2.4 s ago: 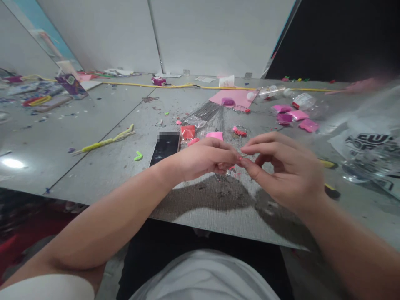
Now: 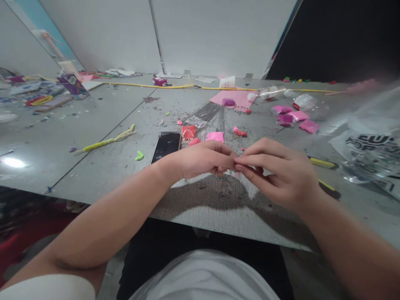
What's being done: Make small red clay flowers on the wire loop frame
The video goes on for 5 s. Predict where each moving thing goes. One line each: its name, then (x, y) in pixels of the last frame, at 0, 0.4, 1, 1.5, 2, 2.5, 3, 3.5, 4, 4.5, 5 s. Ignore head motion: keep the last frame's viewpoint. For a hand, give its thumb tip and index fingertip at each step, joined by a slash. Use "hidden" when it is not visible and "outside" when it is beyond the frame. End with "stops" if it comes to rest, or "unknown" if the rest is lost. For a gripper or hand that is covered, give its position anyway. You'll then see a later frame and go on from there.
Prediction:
small red clay flower bud: hidden hidden hidden hidden hidden hidden (206, 171) (206, 171) (214, 167) (226, 161) (248, 150)
small red clay petal: (239, 160) (244, 156) (239, 159) (239, 161) (238, 163) (243, 152) (248, 156) (248, 155) hidden hidden hidden
left hand: (238, 169)/(236, 172) (242, 168)/(240, 171) (243, 166)/(237, 170) (239, 160)/(232, 162) (241, 166)/(231, 171) (240, 157)/(236, 163) (200, 160)/(214, 163) (204, 168)/(208, 173) (204, 168)/(212, 173) (209, 161)/(213, 165) (247, 158)/(246, 153)
right hand: (241, 167)/(236, 165) (249, 158)/(248, 158) (242, 159)/(240, 161) (244, 164)/(235, 159) (240, 166)/(238, 165) (238, 159)/(244, 156) (246, 157)/(251, 158) (246, 156)/(249, 159) (246, 156)/(251, 160) (248, 154)/(251, 157) (260, 159)/(262, 154)

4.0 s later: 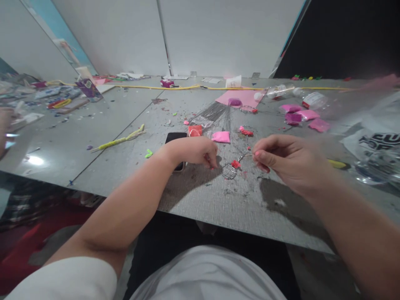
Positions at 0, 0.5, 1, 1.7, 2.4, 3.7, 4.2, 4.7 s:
small red clay flower bud: (220, 165) (232, 158) (254, 146) (262, 156) (257, 145) (264, 160) (266, 162) (268, 166)
left hand: (210, 166)/(218, 171) (215, 159)/(220, 163) (253, 154)/(251, 149) (260, 167)/(259, 157) (253, 157)/(251, 147) (259, 177)/(266, 159) (264, 172)/(268, 162) (267, 174)/(277, 168)
right hand: (252, 154)/(257, 157) (254, 151)/(257, 155) (265, 155)/(268, 151) (261, 168)/(261, 157) (261, 166)/(266, 156) (263, 171)/(276, 160) (263, 173)/(275, 161) (264, 176)/(278, 168)

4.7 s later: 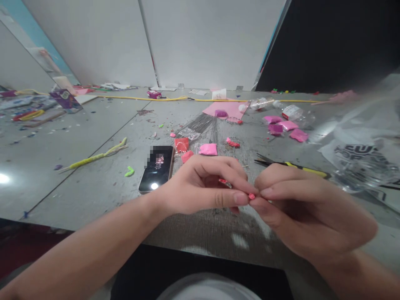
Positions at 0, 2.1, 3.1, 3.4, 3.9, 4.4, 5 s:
red clay lump: (187, 156) (189, 158) (220, 164) (218, 166) (195, 157) (182, 160) (182, 160)
small red clay flower bud: (251, 197) (205, 187) stops
left hand: (250, 207)/(260, 201) (188, 166)/(191, 159) (231, 167)/(227, 162) (227, 168)/(222, 164) (194, 160)/(199, 159) (233, 168)/(229, 171) (236, 171)/(230, 181)
right hand: (249, 202)/(261, 201) (238, 167)/(244, 177) (231, 168)/(228, 167) (234, 166)/(233, 168) (236, 158)/(238, 156) (236, 167)/(236, 166) (241, 172)/(232, 169)

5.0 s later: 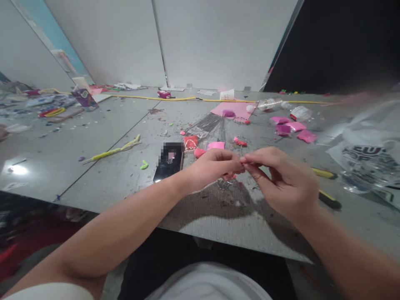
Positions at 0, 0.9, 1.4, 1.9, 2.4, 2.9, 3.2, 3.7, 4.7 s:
left hand: (246, 165)/(239, 174) (249, 162)/(245, 167) (243, 164)/(240, 169) (223, 150)/(224, 152) (201, 153)/(196, 156) (206, 154)/(199, 155) (214, 150)/(205, 153) (243, 169)/(240, 176) (241, 178)/(236, 182)
right hand: (250, 165)/(243, 161) (249, 166)/(245, 161) (245, 166)/(241, 166) (250, 161)/(254, 163) (246, 157)/(246, 153) (245, 155)/(247, 152) (244, 158)/(246, 152) (244, 170)/(239, 168) (234, 178)/(236, 170)

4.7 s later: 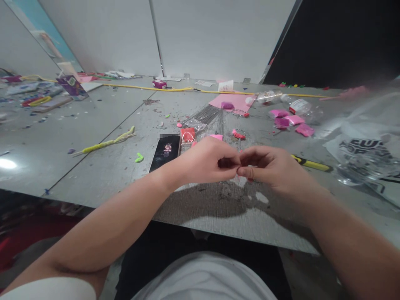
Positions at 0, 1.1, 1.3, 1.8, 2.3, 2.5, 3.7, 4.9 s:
small red clay flower bud: (212, 173) (212, 173) (212, 173) (224, 166) (242, 156) (256, 186) (257, 204) (254, 201)
small red clay petal: hidden (297, 203) (296, 199) (291, 198) (278, 192) (273, 200) (260, 207) hidden
left hand: (240, 170)/(235, 174) (201, 170)/(210, 169) (203, 171)/(210, 169) (209, 171)/(211, 176) (240, 162)/(240, 160) (254, 197)/(255, 192) (252, 208)/(259, 209) (253, 205)/(252, 204)
right hand: (233, 170)/(235, 163) (300, 217)/(261, 180) (302, 211)/(263, 178) (291, 208)/(262, 178) (274, 199)/(270, 176) (267, 206)/(280, 191) (257, 207)/(272, 200) (248, 198)/(266, 195)

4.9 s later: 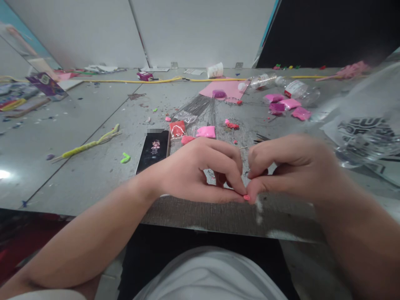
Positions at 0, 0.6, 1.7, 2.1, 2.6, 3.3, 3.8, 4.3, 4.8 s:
red clay lump: (187, 140) (187, 140) (187, 140) (187, 140) (187, 140) hidden hidden (192, 140) (226, 140)
small red clay flower bud: (246, 197) (246, 180) (246, 166) (249, 175) (250, 174) (230, 166) (207, 162) (206, 163) hidden
left hand: (245, 203)/(244, 202) (249, 187)/(248, 184) (245, 177)/(268, 160) (249, 185)/(253, 176) (251, 182)/(248, 178) (229, 168)/(229, 167) (202, 159)/(208, 164) (192, 145)/(195, 139) (234, 142)/(231, 137)
right hand: (240, 195)/(260, 189) (237, 173)/(259, 174) (242, 169)/(271, 172) (242, 184)/(264, 183) (238, 182)/(262, 182) (247, 159)/(262, 162) (240, 137)/(254, 148) (236, 141)/(252, 152) (237, 143)/(231, 139)

